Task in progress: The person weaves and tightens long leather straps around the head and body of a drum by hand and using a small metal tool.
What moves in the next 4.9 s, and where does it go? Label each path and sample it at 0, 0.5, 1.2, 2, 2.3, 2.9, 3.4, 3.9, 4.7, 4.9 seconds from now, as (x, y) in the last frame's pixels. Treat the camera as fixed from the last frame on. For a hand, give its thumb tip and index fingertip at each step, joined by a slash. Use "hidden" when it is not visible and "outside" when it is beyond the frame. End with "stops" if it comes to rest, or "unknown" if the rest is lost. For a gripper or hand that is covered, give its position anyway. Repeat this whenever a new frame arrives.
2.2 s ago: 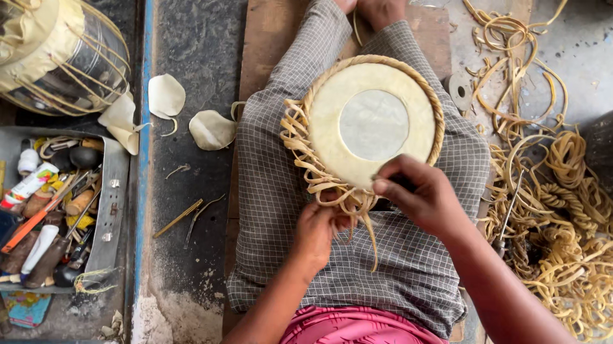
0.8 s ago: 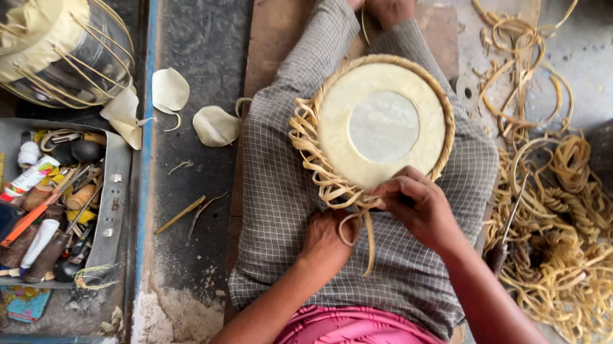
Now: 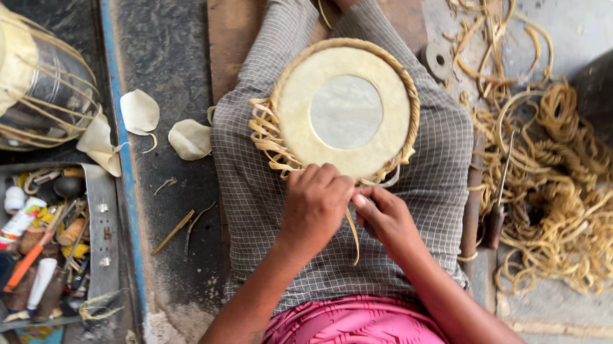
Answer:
small drum with cream skin head and braided rim: (346, 112) (351, 113) (346, 113) (340, 113) (343, 120) (342, 120) (352, 130) (294, 149) (348, 125) (339, 127)
wide curved rawhide strip: (507, 107) (507, 107) (507, 107) (507, 107) (507, 107) (507, 107) (507, 107) (507, 107) (542, 162) (512, 164)
left hand: (353, 189)/(349, 183) (352, 212)/(345, 204) (323, 234)/(314, 230) (346, 197)/(344, 201) (342, 198)/(339, 203) (248, 147)/(240, 139) (288, 187)/(273, 178) (303, 159)/(292, 147) (401, 168)/(396, 146) (457, 192)/(452, 183)
right hand: (357, 199)/(354, 200) (356, 206)/(354, 190) (383, 185)/(378, 181) (408, 210)/(400, 220) (446, 250)/(434, 256) (455, 258)/(442, 253) (414, 142)/(427, 126) (472, 206)/(473, 201) (498, 193)/(491, 176) (467, 242)/(452, 225)

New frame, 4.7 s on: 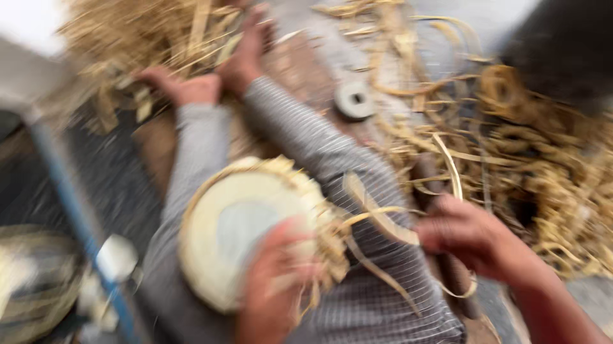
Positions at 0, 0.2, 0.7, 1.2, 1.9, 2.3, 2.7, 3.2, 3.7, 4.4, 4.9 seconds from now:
wide curved rawhide strip: (460, 205) (414, 237) (441, 304) (424, 276) (385, 156) (360, 163) (341, 184) (328, 199) (303, 224) (319, 234) (311, 243)
left hand: (313, 267)/(308, 235) (350, 308)/(350, 291) outside outside (308, 318)/(310, 310) (312, 323)/(307, 312) (302, 328)/(304, 313) (305, 323)/(291, 316) (293, 331)/(286, 331) (288, 330)/(271, 334) (280, 337)/(263, 336)
right hand: (432, 248)/(415, 235) (417, 316)/(397, 298) (402, 321)/(371, 296) (406, 319)/(374, 308) (386, 217)/(354, 218) (372, 249)/(349, 243) (362, 252)/(343, 253) (363, 251)/(338, 254) (374, 269)/(351, 265) (323, 310)/(305, 308) (309, 309)/(300, 303)

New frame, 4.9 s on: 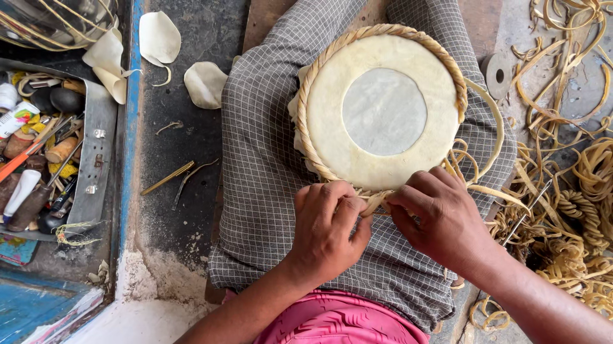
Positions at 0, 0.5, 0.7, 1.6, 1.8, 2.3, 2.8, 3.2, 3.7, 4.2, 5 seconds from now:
small drum with cream skin head and braided rim: (384, 112) (388, 113) (387, 117) (385, 116) (386, 115) (394, 112) (397, 108) (398, 108) (405, 110) (411, 109) (388, 115)
wide curved rawhide strip: (492, 158) (489, 159) (484, 162) (473, 156) (476, 157) (483, 149) (482, 147) (485, 146) (510, 129) (509, 130) (486, 130)
left hand: (367, 216)/(361, 205) (331, 201)/(334, 192) (340, 206)/(342, 188) (340, 196)/(343, 189) (337, 192)/(341, 187) (343, 200)/(343, 184) (345, 195)/(348, 192) (354, 200)/(346, 199) (374, 211)/(369, 211) (381, 212)/(390, 201) (370, 206)/(377, 198)
right hand: (393, 212)/(394, 202) (388, 221)/(396, 216) (385, 222)/(393, 213) (381, 216)/(391, 210) (380, 218)/(388, 209) (378, 215)/(389, 207) (372, 215)/(379, 192) (386, 221)/(388, 198) (420, 225)/(419, 197) (424, 221)/(426, 199) (507, 280)/(509, 275)

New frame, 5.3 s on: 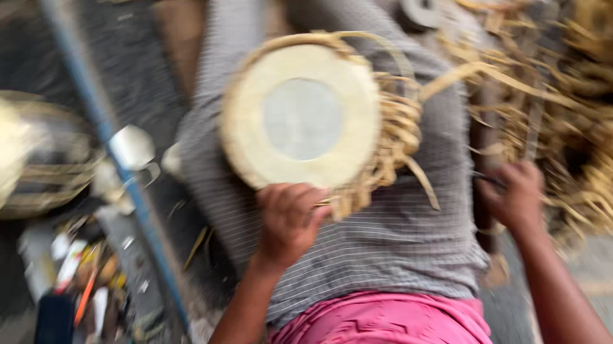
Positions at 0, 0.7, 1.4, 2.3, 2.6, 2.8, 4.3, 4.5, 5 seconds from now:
wide curved rawhide strip: (404, 65) (402, 59) (381, 68) (391, 61) (389, 61) (391, 61) (397, 63) (399, 62) (394, 61)
small metal tool with purple wrapped grip: (490, 180) (350, 244) (349, 231) (376, 211) (345, 197) (347, 203) (352, 201) stops
left hand: (325, 211)/(318, 197) (321, 228)/(316, 222) (297, 196)/(305, 176) (323, 204)/(323, 187) (320, 204)/(325, 192) (320, 208)/(325, 197) (328, 209)/(317, 208) (320, 210)/(315, 206) (326, 200)/(324, 191)
right hand: (481, 182)/(492, 175) (350, 252)/(340, 238) (354, 235)/(348, 236) (383, 212)/(368, 190) (352, 202)/(344, 182) (354, 208)/(344, 191) (362, 213)/(347, 190) (363, 214)/(348, 194) (362, 214)/(346, 195)

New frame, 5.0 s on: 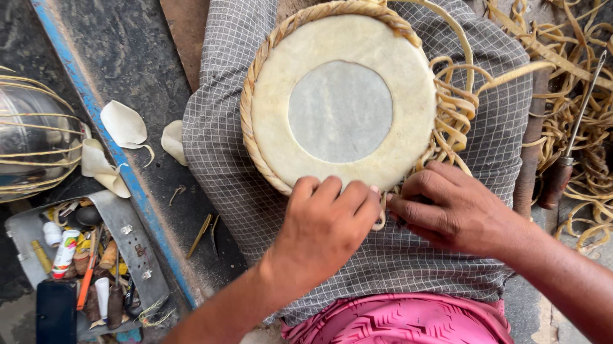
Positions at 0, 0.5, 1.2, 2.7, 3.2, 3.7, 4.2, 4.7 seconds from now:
small drum with cream skin head and braided rim: (340, 112) (342, 113) (350, 113) (339, 91) (339, 94) (330, 97) (339, 98) (333, 102)
wide curved rawhide strip: (467, 53) (471, 62) (480, 72) (431, 38) (428, 41) (428, 43) (455, 33) (452, 36)
small metal tool with purple wrapped grip: (398, 219) (393, 215) hidden (386, 190) (392, 188) (399, 192) (406, 197) (406, 199)
left hand: (369, 210)/(368, 200) (365, 212)/(362, 206) (349, 196)/(348, 189) (346, 197)/(352, 178) (346, 194)/(354, 176) (349, 198)/(357, 180) (365, 203)/(372, 181) (367, 201)/(364, 167)
right hand: (403, 224)/(389, 204) (398, 221)/(389, 204) (383, 231)/(372, 197) (366, 195)/(390, 187) (375, 193)/(394, 180) (401, 206)/(399, 185) (396, 200)/(393, 179) (393, 202)/(402, 186)

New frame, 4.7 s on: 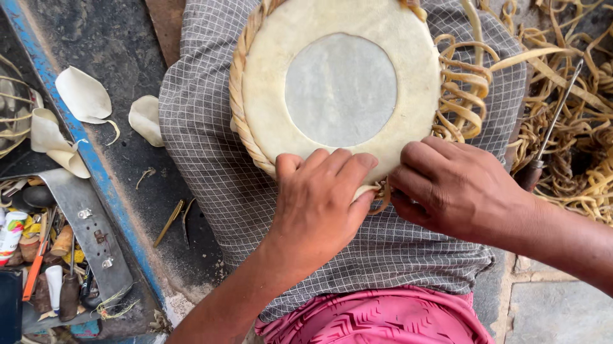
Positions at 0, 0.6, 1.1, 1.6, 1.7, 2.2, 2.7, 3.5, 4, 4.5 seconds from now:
wide curved rawhide strip: (476, 29) (484, 35) (480, 34) (473, 30) (474, 31) (478, 35) (490, 28) (494, 9) (498, 15) (477, 10)
small metal tool with purple wrapped grip: (410, 196) (408, 198) (406, 190) (409, 187) (409, 188) (402, 192) hidden hidden (441, 210) (438, 204)
left hand: (371, 197)/(372, 161) (370, 192)/(374, 164) (361, 218)/(354, 197) (357, 201)/(385, 192) (362, 205)/(383, 190) (375, 199)/(379, 178) (374, 200)/(370, 187) (372, 195)/(381, 181) (372, 198)/(378, 183) (367, 194)/(374, 179)
right hand: (396, 198)/(407, 183) (399, 199)/(402, 178) (397, 194)/(398, 173) (397, 201)/(401, 177) (398, 199)/(401, 177) (395, 201)/(393, 179) (399, 234)/(395, 221) (418, 223)/(411, 202) (417, 206)/(422, 199) (409, 194)/(419, 185)

